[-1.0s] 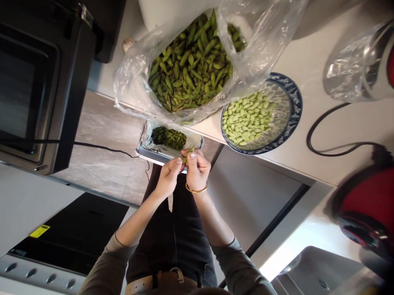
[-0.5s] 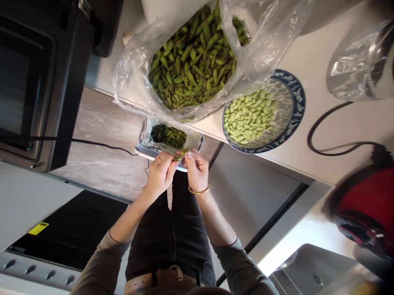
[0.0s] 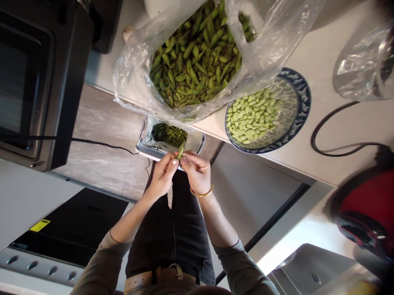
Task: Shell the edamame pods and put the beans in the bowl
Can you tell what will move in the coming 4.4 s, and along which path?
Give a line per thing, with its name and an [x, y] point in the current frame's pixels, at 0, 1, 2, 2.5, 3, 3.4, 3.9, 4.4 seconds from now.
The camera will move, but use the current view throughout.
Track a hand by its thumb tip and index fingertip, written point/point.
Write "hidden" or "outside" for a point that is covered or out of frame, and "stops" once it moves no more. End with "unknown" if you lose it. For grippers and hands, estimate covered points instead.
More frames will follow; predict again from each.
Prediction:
green edamame pod: [180, 152] [177, 148] [176, 157] [172, 155] [175, 149] hidden hidden hidden
green edamame pod: hidden hidden hidden hidden hidden hidden [165, 84] [184, 149]
left hand: [175, 160]/[176, 168] [171, 153]/[170, 164] [174, 160]/[173, 167] [168, 153]/[165, 164] [174, 157]/[171, 158] [173, 97]/[181, 91] [176, 87]/[173, 83] [181, 152]/[181, 154]
right hand: [181, 159]/[175, 155] [178, 155]/[174, 151] [178, 150]/[176, 147] [173, 159]/[173, 152] [184, 143]/[180, 146] [187, 146]/[185, 137] [196, 140]/[187, 138] [189, 143]/[191, 157]

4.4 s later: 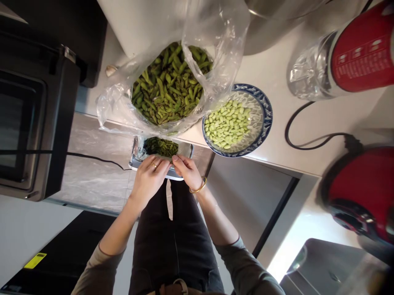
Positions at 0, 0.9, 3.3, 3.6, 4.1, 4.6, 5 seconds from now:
green edamame pod: hidden hidden hidden [156, 137] [151, 162] [150, 166] [151, 171]
left hand: [169, 165]/[169, 167] [168, 167]/[168, 166] [161, 69]/[163, 73] [152, 136]/[155, 131] [148, 166]/[153, 172] [147, 167]/[148, 173] [148, 156]/[140, 173]
right hand: [173, 157]/[178, 168] [174, 160]/[178, 174] [179, 148]/[177, 151] [165, 129]/[167, 151] [148, 157]/[157, 174] [146, 170]/[154, 182] [149, 174]/[157, 184]

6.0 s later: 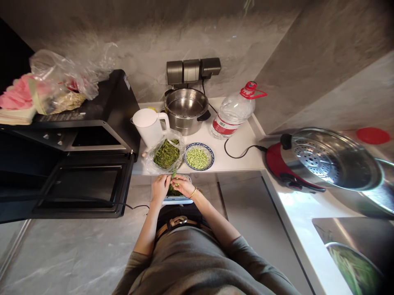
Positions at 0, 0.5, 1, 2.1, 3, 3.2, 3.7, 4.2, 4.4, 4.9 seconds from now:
left hand: [168, 177]/[169, 182] [173, 179]/[175, 181] [172, 177]/[170, 185] [172, 178]/[175, 184] [177, 180]/[176, 186] [177, 180]/[176, 186] [173, 178]/[173, 184] [174, 179]/[174, 183] [175, 181]/[175, 184] [171, 177]/[172, 181]
right hand: [172, 179]/[173, 179] [175, 173]/[177, 181] [173, 175]/[176, 183] [177, 177]/[177, 178] [177, 173]/[181, 181] [176, 174]/[179, 181] [174, 177]/[174, 178] stops

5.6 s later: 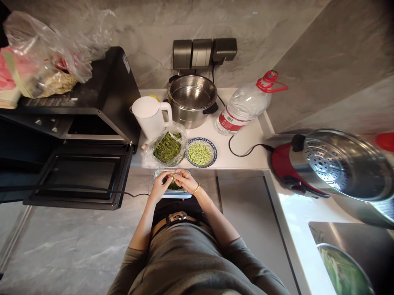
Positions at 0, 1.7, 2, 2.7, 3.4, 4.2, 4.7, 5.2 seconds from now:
green edamame pod: hidden hidden hidden hidden hidden hidden [172, 165] [176, 176]
left hand: [172, 177]/[174, 173] [177, 167]/[180, 166] [176, 164]/[180, 163] [167, 156]/[171, 154] [163, 150]/[166, 145] [169, 139]/[170, 137] [171, 166]/[173, 164] [173, 175]/[175, 181]
right hand: [175, 176]/[175, 174] [200, 153]/[197, 150] [205, 153]/[197, 148] [200, 158]/[195, 152] [181, 149]/[184, 139] [180, 148]/[177, 142] [172, 160]/[176, 168] [176, 171]/[178, 181]

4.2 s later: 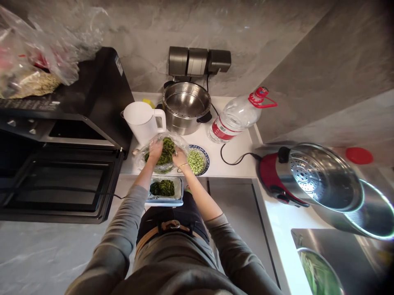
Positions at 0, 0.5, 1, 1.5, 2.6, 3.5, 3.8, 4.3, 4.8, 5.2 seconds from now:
green edamame pod: hidden [164, 174] [168, 185] [167, 189] [167, 187] [163, 188] [165, 188] hidden hidden hidden
left hand: [161, 145]/[163, 143] [163, 174]/[164, 172] [165, 185]/[166, 191] [167, 190]/[165, 198] [165, 189]/[166, 194] [162, 188]/[166, 187] [166, 191]/[168, 193] [161, 184]/[165, 182] [162, 168]/[167, 165] [169, 154]/[173, 150]
right hand: [173, 156]/[170, 149] [164, 168]/[167, 177] [168, 180]/[170, 191] [164, 189]/[168, 191] [165, 184]/[170, 192] [166, 189]/[172, 196] [166, 185]/[171, 196] [177, 179]/[176, 178] [188, 167]/[186, 161] [183, 163]/[180, 159]

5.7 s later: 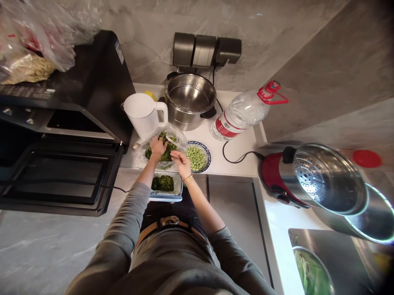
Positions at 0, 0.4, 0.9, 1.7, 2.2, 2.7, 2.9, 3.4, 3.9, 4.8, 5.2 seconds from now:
green edamame pod: hidden hidden [165, 165] [168, 186] [168, 187] [169, 188] [167, 187] [163, 185] stops
left hand: [166, 142]/[162, 137] [164, 141]/[162, 139] [167, 166]/[168, 163] [166, 188]/[165, 190] [165, 184]/[164, 196] [172, 192]/[167, 200] [170, 189]/[165, 199] [162, 183]/[162, 193] [166, 186]/[167, 183] [158, 184]/[159, 186] [159, 187]/[160, 187]
right hand: [173, 158]/[172, 153] [167, 159]/[167, 151] [169, 161]/[168, 159] [168, 180]/[169, 187] [171, 181]/[169, 186] [168, 180]/[169, 185] [167, 180]/[167, 187] [164, 183]/[165, 190] [165, 180]/[163, 184] [161, 185]/[162, 186] [161, 182]/[164, 189]

